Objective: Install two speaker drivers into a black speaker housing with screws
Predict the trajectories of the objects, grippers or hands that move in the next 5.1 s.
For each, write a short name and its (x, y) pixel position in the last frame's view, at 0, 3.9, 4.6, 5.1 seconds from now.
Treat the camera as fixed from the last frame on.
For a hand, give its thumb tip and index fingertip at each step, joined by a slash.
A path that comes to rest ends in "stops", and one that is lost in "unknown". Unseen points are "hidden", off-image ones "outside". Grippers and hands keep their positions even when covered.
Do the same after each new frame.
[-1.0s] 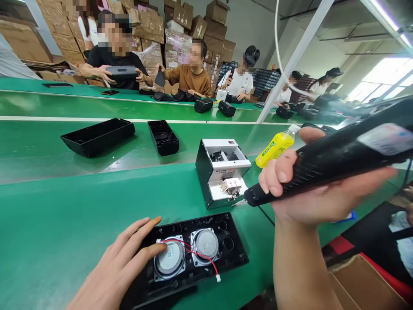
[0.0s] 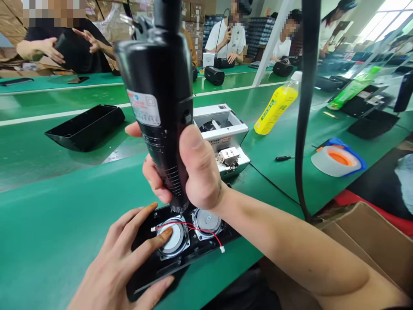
left hand: (166, 266)/(171, 234) (156, 263)/(164, 242) (162, 271)/(168, 240) (165, 275)/(170, 243)

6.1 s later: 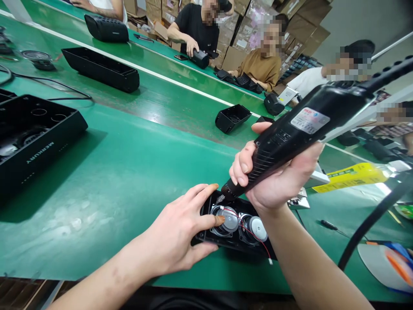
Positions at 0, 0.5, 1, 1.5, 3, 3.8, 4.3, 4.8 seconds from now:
black electric screwdriver: (290, 138) (286, 145) (273, 153) (382, 140) hidden outside outside outside
black speaker housing with two drivers: (239, 226) (238, 225) (237, 226) (231, 223) (237, 219) (241, 222) (238, 221) (254, 222)
left hand: (211, 243)/(224, 222) (214, 243)/(225, 222) (211, 242)/(222, 221) (195, 214)/(213, 204) (205, 224)/(218, 214) (214, 231)/(223, 218) (215, 228)/(224, 218) (236, 218)/(244, 222)
right hand: (332, 129)/(256, 131) (333, 150)/(244, 144) (308, 156)/(236, 150) outside/(340, 117) unknown

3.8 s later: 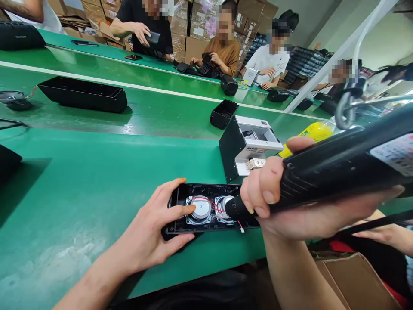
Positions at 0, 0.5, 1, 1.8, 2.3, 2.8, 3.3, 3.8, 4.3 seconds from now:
black electric screwdriver: (336, 168) (315, 165) (362, 172) outside outside hidden hidden outside (330, 168)
black speaker housing with two drivers: (212, 209) (209, 209) (219, 206) (216, 209) (218, 209) (220, 209) (221, 208) (220, 209) (213, 208)
left hand: (187, 226)/(194, 211) (187, 224)/(194, 211) (200, 208)/(210, 209) (211, 209)/(210, 217) unknown

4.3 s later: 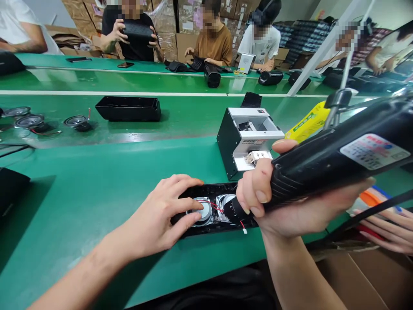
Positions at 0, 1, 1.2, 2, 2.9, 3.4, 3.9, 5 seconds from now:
black electric screwdriver: (326, 159) (313, 193) (315, 205) hidden (372, 111) hidden hidden (214, 167)
left hand: (197, 213)/(203, 215) (191, 245)/(200, 221) (190, 237)/(202, 222) (184, 216)/(194, 204) (179, 207)/(184, 193) (185, 235)/(191, 210) (190, 242)/(195, 211) (197, 250)/(200, 214)
right hand: (399, 167)/(284, 149) (350, 234)/(243, 184) (324, 231)/(236, 192) unknown

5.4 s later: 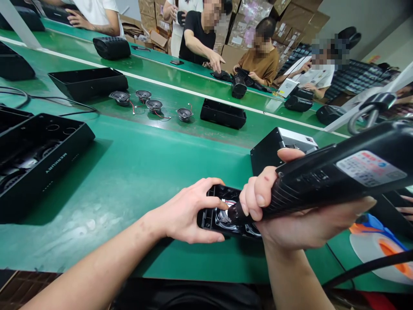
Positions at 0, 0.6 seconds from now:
right hand: (400, 191)/(284, 154) (389, 196)/(276, 157)

